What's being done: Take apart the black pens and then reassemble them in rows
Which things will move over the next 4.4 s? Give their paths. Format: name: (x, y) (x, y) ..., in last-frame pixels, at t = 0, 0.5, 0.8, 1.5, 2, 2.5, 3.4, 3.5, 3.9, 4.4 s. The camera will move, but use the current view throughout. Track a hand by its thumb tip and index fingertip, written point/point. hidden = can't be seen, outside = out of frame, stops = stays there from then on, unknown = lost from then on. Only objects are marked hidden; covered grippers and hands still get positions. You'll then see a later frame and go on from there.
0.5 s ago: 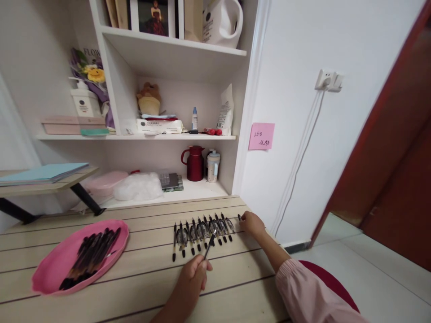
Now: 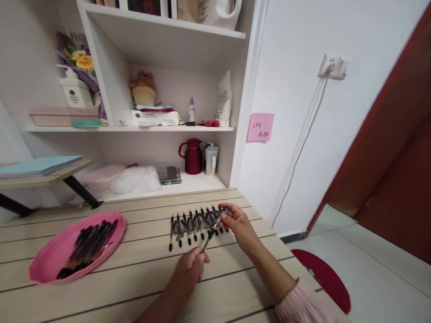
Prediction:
black pen: (207, 240) (206, 244) (206, 244) (97, 236) hidden hidden hidden hidden hidden hidden
black pen: (223, 217) (223, 217) (223, 217) (223, 217) (223, 217) (224, 218) (185, 249) (187, 251) (195, 244) (206, 247)
clear pen cap with black clip: (222, 214) (213, 226) (213, 228) (103, 222) hidden hidden hidden hidden hidden hidden
left hand: (206, 256)/(208, 266) (206, 257)/(207, 267) (205, 256)/(207, 265) (92, 243)/(92, 246) (104, 232)/(101, 232) (187, 250)/(191, 247) (189, 244)/(191, 242) (192, 247)/(195, 245) (196, 254)/(200, 256) (202, 264)/(206, 267)
right hand: (222, 214)/(220, 207) (209, 232)/(210, 226) (207, 234)/(209, 228) (236, 212)/(233, 216) (237, 220)/(235, 223) (227, 228)/(229, 230) (232, 217)/(234, 213) (233, 220)/(235, 213) (239, 221)/(234, 217) (217, 224)/(218, 220)

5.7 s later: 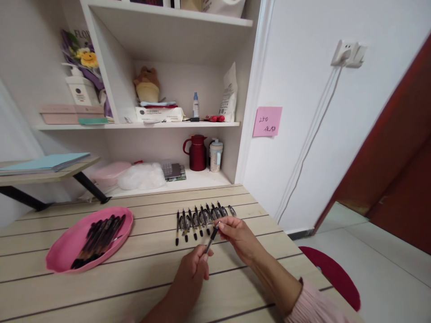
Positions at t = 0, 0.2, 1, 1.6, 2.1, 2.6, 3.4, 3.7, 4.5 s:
clear pen cap with black clip: (232, 211) (232, 211) (232, 211) (232, 211) (232, 211) (230, 207) (222, 213) (216, 221) (214, 230)
right hand: (218, 226)/(216, 226) (219, 225)/(217, 226) (217, 230)/(218, 228) (217, 229)/(218, 228) (216, 231)/(217, 231) (231, 206)/(232, 206) (221, 209)/(223, 211) (213, 221)/(214, 220) (208, 229)/(210, 232)

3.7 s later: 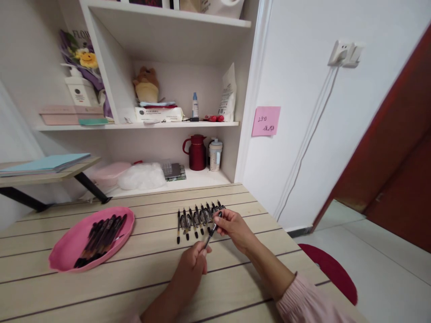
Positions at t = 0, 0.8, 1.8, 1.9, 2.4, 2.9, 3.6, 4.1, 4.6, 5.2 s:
black pen: (209, 238) (208, 242) (208, 245) (208, 246) (194, 227) (110, 226) hidden hidden hidden hidden
black pen: (220, 206) (220, 206) (220, 206) (220, 206) (220, 206) (220, 206) (225, 214) (224, 208) (187, 236) (202, 239)
clear pen cap with black clip: (217, 220) (215, 229) (214, 237) (214, 238) (200, 219) (116, 216) hidden hidden hidden hidden
left hand: (207, 252)/(212, 254) (207, 254)/(211, 258) (206, 257)/(209, 240) (206, 258)/(211, 240) (188, 242)/(191, 226) (105, 233)/(108, 230) (157, 224)/(158, 220) (201, 240)/(203, 237) (190, 234)/(191, 234) (203, 242)/(207, 251)
right hand: (214, 219)/(215, 219) (209, 228)/(211, 230) (211, 225)/(215, 231) (211, 225)/(218, 236) (216, 221)/(214, 222) (227, 216)/(229, 226) (227, 221)/(230, 225) (227, 216)/(228, 224) (223, 217)/(224, 219) (235, 216)/(231, 212)

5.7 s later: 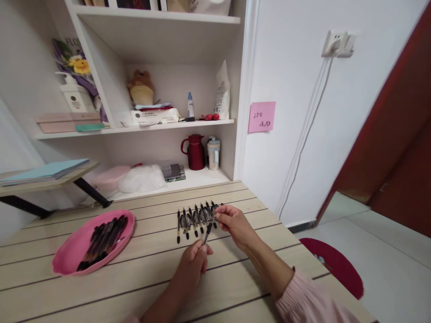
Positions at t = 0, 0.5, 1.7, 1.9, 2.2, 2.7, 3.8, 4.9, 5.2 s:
clear pen cap with black clip: (224, 208) (224, 208) (224, 208) (224, 208) (224, 208) (224, 208) (226, 204) (213, 223) (213, 224)
small silver pen tip: (215, 215) (214, 219) (213, 223) (212, 223) (213, 223) (214, 224) (215, 221) hidden hidden
right hand: (215, 215)/(216, 213) (215, 217)/(215, 214) (212, 219)/(210, 220) (211, 221)/(213, 222) (213, 219)/(213, 222) (213, 222)/(214, 225) (224, 203)/(225, 205) (206, 226)/(209, 226) (209, 224)/(209, 223)

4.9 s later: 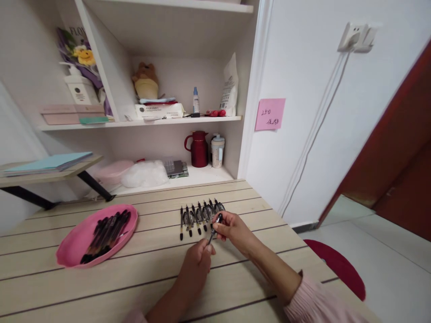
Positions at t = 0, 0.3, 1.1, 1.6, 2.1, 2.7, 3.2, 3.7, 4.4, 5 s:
black pen: (218, 205) (218, 205) (218, 205) (223, 212) (222, 203) (193, 231) (198, 232) (220, 230) (227, 229) (226, 230)
small silver pen tip: hidden hidden hidden hidden hidden hidden hidden (225, 207) (223, 216) (221, 221)
right hand: (212, 224)/(214, 224) (214, 222)/(214, 221) (233, 208)/(233, 215) (226, 222)/(230, 225) (226, 218)/(226, 221) (229, 215)/(228, 210) (232, 216)/(228, 210) (227, 209)/(226, 206) (222, 214)/(221, 212) (221, 217)/(223, 220)

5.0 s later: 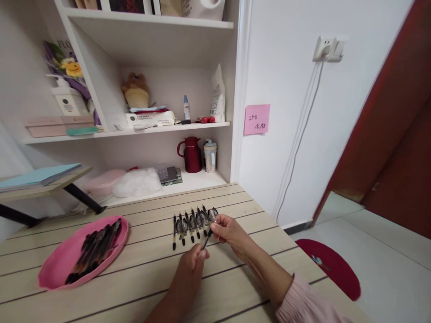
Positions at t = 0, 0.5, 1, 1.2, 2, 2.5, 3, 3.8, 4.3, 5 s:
black pen: (206, 240) (206, 238) (206, 241) (206, 240) (206, 241) (197, 233) (201, 234) (204, 235) (203, 238) (137, 216)
clear pen cap with black clip: (215, 212) (215, 212) (215, 212) (215, 212) (215, 212) (216, 211) (223, 208) (215, 212) (209, 223) (143, 203)
small silver pen tip: (212, 228) (212, 225) (212, 228) (213, 224) (213, 226) (201, 217) (206, 219) hidden hidden hidden
left hand: (208, 252)/(209, 263) (208, 252)/(209, 261) (206, 252)/(208, 263) (205, 253)/(207, 263) (205, 253)/(207, 264) (198, 243)/(201, 251) (200, 247)/(202, 255) (203, 248)/(206, 259) (202, 251)/(205, 260) (133, 232)/(135, 228)
right hand: (211, 224)/(214, 227) (211, 226)/(213, 226) (211, 225)/(215, 227) (212, 226)/(212, 225) (213, 225)/(212, 226) (217, 209)/(218, 209) (220, 212)/(222, 212) (213, 211)/(212, 210) (204, 226)/(206, 226) (219, 218)/(219, 226)

